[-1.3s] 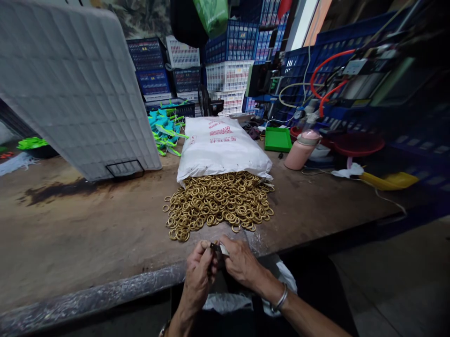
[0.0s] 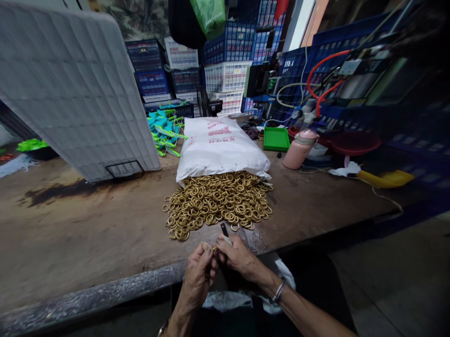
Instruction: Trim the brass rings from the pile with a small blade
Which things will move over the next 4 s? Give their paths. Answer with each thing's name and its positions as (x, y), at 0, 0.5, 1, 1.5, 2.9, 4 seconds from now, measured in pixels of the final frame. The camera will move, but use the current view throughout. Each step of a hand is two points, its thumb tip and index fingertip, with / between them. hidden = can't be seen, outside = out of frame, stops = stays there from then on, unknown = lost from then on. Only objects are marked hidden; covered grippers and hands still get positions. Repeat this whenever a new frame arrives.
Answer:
small blade with white-wrapped handle: (227, 238) (221, 250) (226, 242) (232, 240) (231, 241) (235, 245)
left hand: (211, 246)/(211, 256) (209, 245)/(208, 256) (209, 254)/(207, 264) (233, 285)/(236, 282) (234, 289)/(235, 291) (179, 229)/(171, 222)
right hand: (217, 239)/(221, 254) (224, 258)/(220, 259) (232, 247)/(226, 246) (234, 243)/(230, 242) (232, 243)/(228, 243) (234, 248)/(230, 247)

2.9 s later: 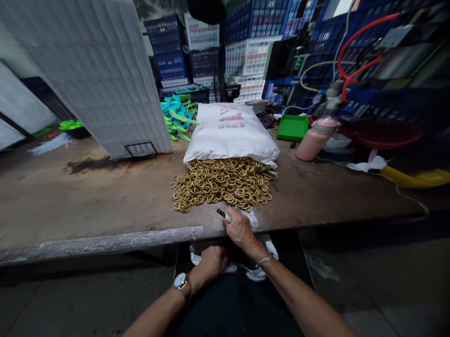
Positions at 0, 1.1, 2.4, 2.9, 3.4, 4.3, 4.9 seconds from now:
small blade with white-wrapped handle: (227, 217) (231, 221) (232, 224) (235, 224) (232, 225) (268, 179) (246, 178)
left hand: (226, 258)/(227, 259) (182, 201)/(176, 195) (183, 181)/(181, 178) (193, 169)/(191, 169) (198, 171)/(193, 170) unknown
right hand: (228, 219)/(225, 219) (229, 223)/(225, 222) (228, 225)/(226, 224) (228, 223)/(227, 222) (229, 226)/(226, 223) (268, 180)/(266, 179) (249, 181)/(247, 178)

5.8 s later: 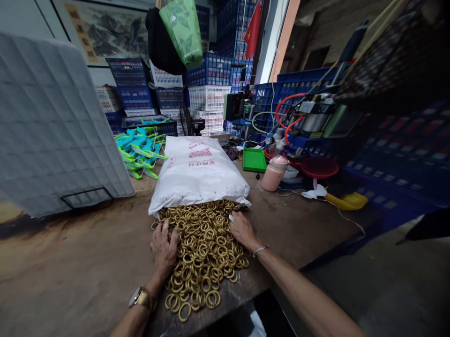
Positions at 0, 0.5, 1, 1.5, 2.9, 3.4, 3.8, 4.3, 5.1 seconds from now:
small blade with white-wrapped handle: (231, 218) (244, 224) (249, 269) (256, 255) (224, 263) (217, 277) (213, 281) (214, 277) (230, 281)
brass ring: hidden hidden hidden hidden (211, 270) (207, 279) (205, 283) (205, 281) (189, 288)
left hand: (174, 230)/(169, 220) (161, 232)/(163, 223) (144, 279)/(144, 265) (218, 308)/(219, 295) (214, 272)/(214, 279) (209, 281)/(208, 284) (209, 283)/(207, 282) (208, 282)/(207, 284) (189, 285)/(189, 288)
right hand: (232, 222)/(231, 220) (245, 229)/(239, 226) (247, 269)/(246, 266) (248, 254)/(246, 257) (212, 261)/(216, 268) (225, 285)/(214, 279) (224, 289)/(212, 283) (226, 287)/(214, 280) (232, 286)/(226, 284)

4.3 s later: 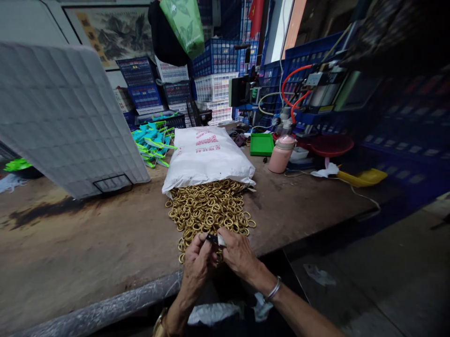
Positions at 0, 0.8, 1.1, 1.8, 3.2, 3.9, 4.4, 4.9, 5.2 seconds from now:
small blade with white-wrapped handle: (219, 240) (234, 245) (222, 255) (221, 250) (224, 251) (220, 257) (218, 261) (214, 264) (250, 237)
brass ring: (210, 239) (196, 241) (188, 247) hidden hidden hidden hidden hidden hidden
brass ring: hidden hidden hidden (207, 251) (212, 261) (208, 260) (207, 261) (201, 265) (209, 275)
left hand: (212, 238)/(212, 242) (196, 238)/(196, 242) (187, 241)/(187, 249) (206, 253)/(202, 250) (210, 262)/(213, 272) (207, 261)/(211, 269) (204, 260)/(207, 269) (205, 264)/(209, 274) (209, 269)/(215, 276)
right hand: (229, 247)/(219, 242) (236, 248)/(231, 247) (222, 255)/(220, 252) (210, 247)/(208, 254) (211, 249)/(214, 261) (208, 251)/(213, 262) (216, 263)/(211, 265) (225, 269)/(215, 262) (251, 242)/(246, 238)

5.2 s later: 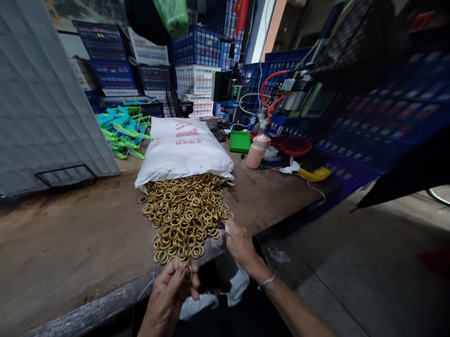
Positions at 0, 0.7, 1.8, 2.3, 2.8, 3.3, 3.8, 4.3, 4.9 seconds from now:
small blade with white-wrapped handle: (227, 228) (224, 223) (216, 239) (211, 241) (207, 252) (210, 247) (203, 250) (197, 249) (208, 240)
brass ring: hidden hidden (203, 248) (199, 249) (196, 252) (197, 252) (184, 285) (184, 284) hidden
left hand: (187, 265)/(193, 271) (192, 256)/(191, 266) (201, 244)/(201, 253) (198, 248)/(198, 259) (197, 247)/(196, 258) (200, 258)/(199, 273) (182, 272)/(187, 277) (185, 267)/(187, 273) (195, 242)/(196, 248)
right hand: (228, 233)/(223, 230) (229, 226)/(224, 225) (206, 237)/(210, 253) (200, 239)/(205, 250) (214, 257)/(203, 256) (218, 252)/(209, 248) (205, 253)/(202, 251) (203, 250)/(198, 247) (199, 238)/(199, 241)

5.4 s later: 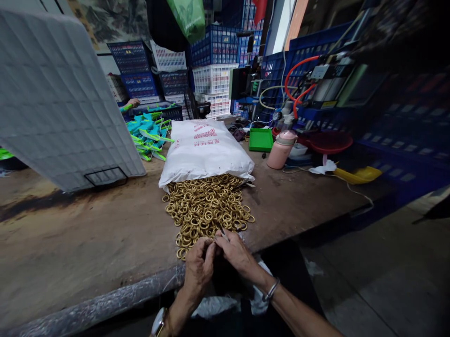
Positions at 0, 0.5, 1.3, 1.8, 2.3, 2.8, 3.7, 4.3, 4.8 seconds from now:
small blade with white-wrapped handle: (224, 235) (221, 245) (224, 241) (226, 239) (225, 247) (236, 245) (230, 237) (225, 246) (229, 243)
brass ring: (214, 241) (213, 243) (211, 248) (212, 246) (211, 263) (225, 309) hidden hidden hidden
left hand: (215, 245)/(218, 247) (212, 239)/(211, 242) (212, 248)/(210, 254) (209, 248)/(208, 252) (209, 253)/(211, 258) (224, 291)/(224, 293) (214, 256)/(208, 252) (215, 252)/(217, 250) (214, 250)/(216, 258)
right hand: (218, 238)/(218, 244) (225, 248)/(219, 249) (230, 249)/(224, 243) (214, 239)/(217, 255) (213, 249)/(214, 257) (228, 242)/(227, 249) (219, 234)/(219, 238) (213, 241)/(217, 248) (219, 238)/(221, 252)

